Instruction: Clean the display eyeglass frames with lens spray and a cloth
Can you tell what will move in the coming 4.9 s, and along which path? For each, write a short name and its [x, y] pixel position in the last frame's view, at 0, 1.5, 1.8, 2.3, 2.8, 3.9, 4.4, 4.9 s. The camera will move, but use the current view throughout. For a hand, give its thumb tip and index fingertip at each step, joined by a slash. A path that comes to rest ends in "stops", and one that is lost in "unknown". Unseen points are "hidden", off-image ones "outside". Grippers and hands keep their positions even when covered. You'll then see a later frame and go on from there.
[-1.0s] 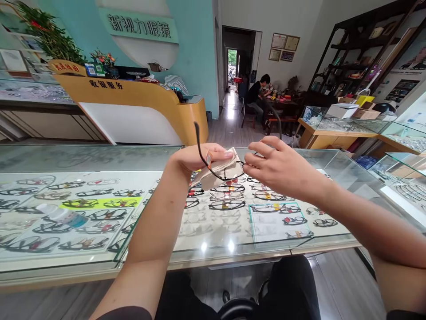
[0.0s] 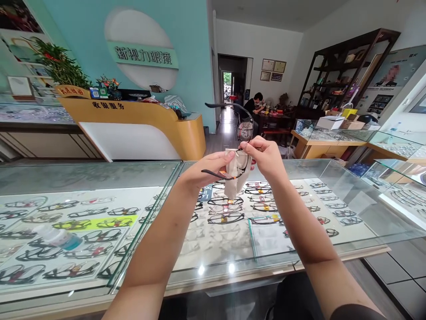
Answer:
left hand: [238, 152]/[247, 164] [238, 145]/[234, 156] [241, 147]/[237, 155] [247, 153]/[241, 160] [245, 151]/[241, 162] [243, 147]/[239, 159] [249, 154]/[245, 158] [250, 154]/[245, 162]
right hand: [239, 143]/[245, 155] [243, 140]/[251, 154] [243, 140]/[251, 153] [242, 141]/[249, 155] [241, 142]/[247, 151] [240, 152]/[242, 157] [246, 142]/[242, 148] [247, 140]/[243, 146]

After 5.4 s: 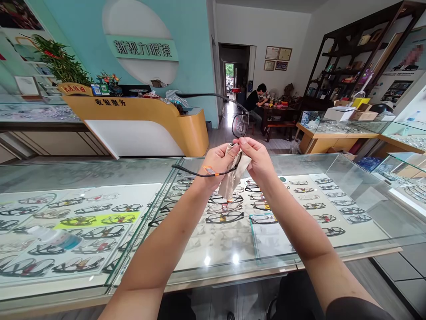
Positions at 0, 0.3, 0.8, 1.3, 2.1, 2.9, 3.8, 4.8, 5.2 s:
black-framed eyeglasses: [238, 140] [240, 139] [235, 142] [237, 140] [237, 140] [232, 154] [230, 157] [236, 157] [236, 159]
beige cleaning cloth: [234, 172] [234, 171] [237, 170] [236, 168] [229, 164] [222, 157] [226, 156] [227, 162] [226, 166]
left hand: [246, 147]/[241, 154] [246, 152]/[242, 149] [247, 155]/[242, 154] [243, 149]/[242, 153] [244, 146]/[238, 156] [217, 129]/[227, 138] [232, 146]/[231, 152] [231, 144]/[229, 153] [239, 156]/[231, 154]
right hand: [239, 137]/[234, 143] [241, 136]/[237, 144] [238, 138]/[234, 144] [240, 138]/[235, 142] [238, 139]/[234, 146] [231, 149]/[230, 156] [227, 153]/[233, 162] [233, 150]/[237, 163] [233, 154]/[237, 166]

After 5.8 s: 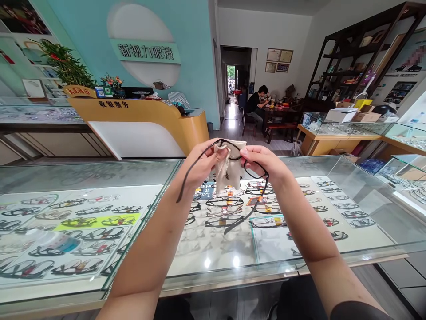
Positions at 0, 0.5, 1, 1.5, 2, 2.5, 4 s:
black-framed eyeglasses: [238, 160] [237, 160] [233, 161] [232, 159] [234, 157] [228, 158] [225, 159]
beige cleaning cloth: [228, 165] [226, 166] [222, 169] [223, 160] [225, 157] [221, 161] [215, 156]
left hand: [231, 152]/[230, 153] [232, 148]/[226, 155] [231, 142]/[227, 152] [236, 153]/[225, 148] [234, 148]/[228, 137] [222, 137]/[221, 143] [226, 142]/[223, 136]
right hand: [238, 151]/[241, 162] [236, 151]/[238, 162] [233, 154]/[233, 166] [233, 152]/[233, 165] [236, 149]/[234, 160] [227, 154]/[229, 163] [226, 156]/[226, 164]

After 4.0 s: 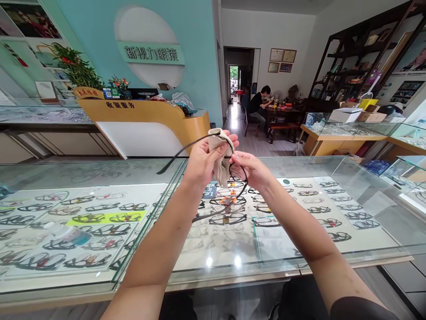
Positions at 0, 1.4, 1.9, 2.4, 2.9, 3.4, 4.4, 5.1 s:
black-framed eyeglasses: [230, 158] [243, 177] [235, 185] [234, 180] [238, 158] [244, 144] [250, 148] [250, 177]
beige cleaning cloth: [221, 156] [211, 174] [207, 183] [207, 185] [222, 174] [236, 167] [239, 170] [135, 191]
left hand: [232, 142]/[229, 136] [227, 153]/[223, 169] [233, 172]/[216, 183] [233, 177]/[216, 187] [237, 165]/[234, 173] [253, 166]/[246, 162] [238, 145]/[237, 166] [126, 177]/[117, 186]
right hand: [231, 155]/[231, 164] [245, 176]/[250, 180] [238, 183]/[246, 190] [237, 181]/[243, 187] [245, 159]/[242, 160] [243, 144]/[241, 149] [250, 141]/[246, 144] [251, 174]/[260, 184]

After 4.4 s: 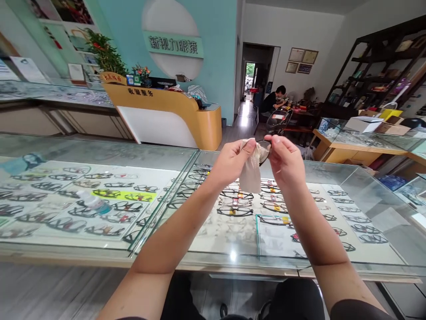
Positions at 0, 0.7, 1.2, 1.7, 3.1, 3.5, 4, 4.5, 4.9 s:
black-framed eyeglasses: [269, 144] [269, 171] [288, 184] [292, 164] [262, 121] [259, 121] [259, 123] [261, 119] [260, 118]
beige cleaning cloth: [252, 165] [154, 173] [154, 176] stops
left hand: [260, 140]/[253, 160] [150, 159]/[141, 166] [181, 160]/[170, 156] [289, 181]/[265, 136] [251, 130]/[235, 113] [253, 130]/[234, 111] [257, 133]/[237, 111] [250, 129]/[234, 107] [251, 129]/[232, 107]
right hand: [270, 136]/[264, 140] [271, 167]/[277, 178] [286, 182]/[290, 191] [291, 163]/[299, 180] [275, 130]/[286, 117] [274, 131]/[280, 118] [270, 133]/[277, 121] [276, 134]/[288, 113] [277, 134]/[289, 111]

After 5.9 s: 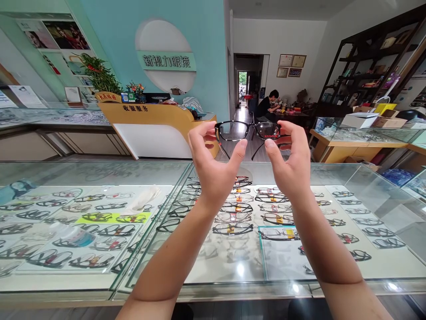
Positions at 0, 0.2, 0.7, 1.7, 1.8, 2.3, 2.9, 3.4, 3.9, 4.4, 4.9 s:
left hand: [245, 142]/[216, 125] [245, 142]/[218, 125] [242, 141]/[225, 128] [249, 148]/[224, 130] [249, 148]/[223, 128] [245, 150]/[219, 123] [244, 144]/[217, 117] [245, 145]/[217, 120] [249, 146]/[218, 123] [244, 143]/[214, 119] [243, 142]/[209, 119]
right hand: [267, 142]/[275, 123] [268, 142]/[276, 123] [267, 143]/[281, 123] [265, 144]/[279, 119] [265, 145]/[279, 120] [265, 146]/[281, 124] [265, 145]/[281, 121] [266, 143]/[278, 121] [263, 143]/[274, 121] [265, 142]/[278, 116] [268, 146]/[293, 105]

